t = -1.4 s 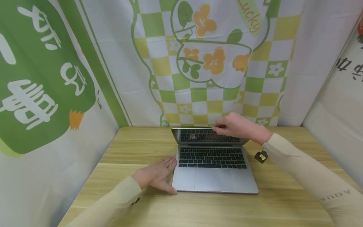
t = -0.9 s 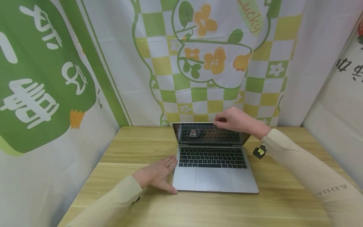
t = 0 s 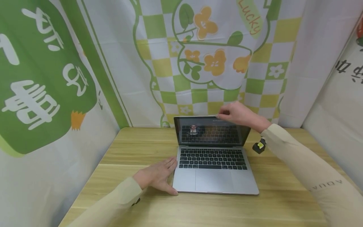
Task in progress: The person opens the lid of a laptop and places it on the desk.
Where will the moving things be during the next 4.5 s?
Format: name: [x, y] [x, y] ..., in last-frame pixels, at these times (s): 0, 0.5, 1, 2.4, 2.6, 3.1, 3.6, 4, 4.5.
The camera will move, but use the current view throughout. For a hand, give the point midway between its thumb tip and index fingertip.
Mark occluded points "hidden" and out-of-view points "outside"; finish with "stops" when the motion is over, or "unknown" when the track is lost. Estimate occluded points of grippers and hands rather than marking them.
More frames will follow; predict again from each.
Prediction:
right hand: [212, 118] [214, 115] [218, 113] [223, 108] [224, 107] [228, 106] stops

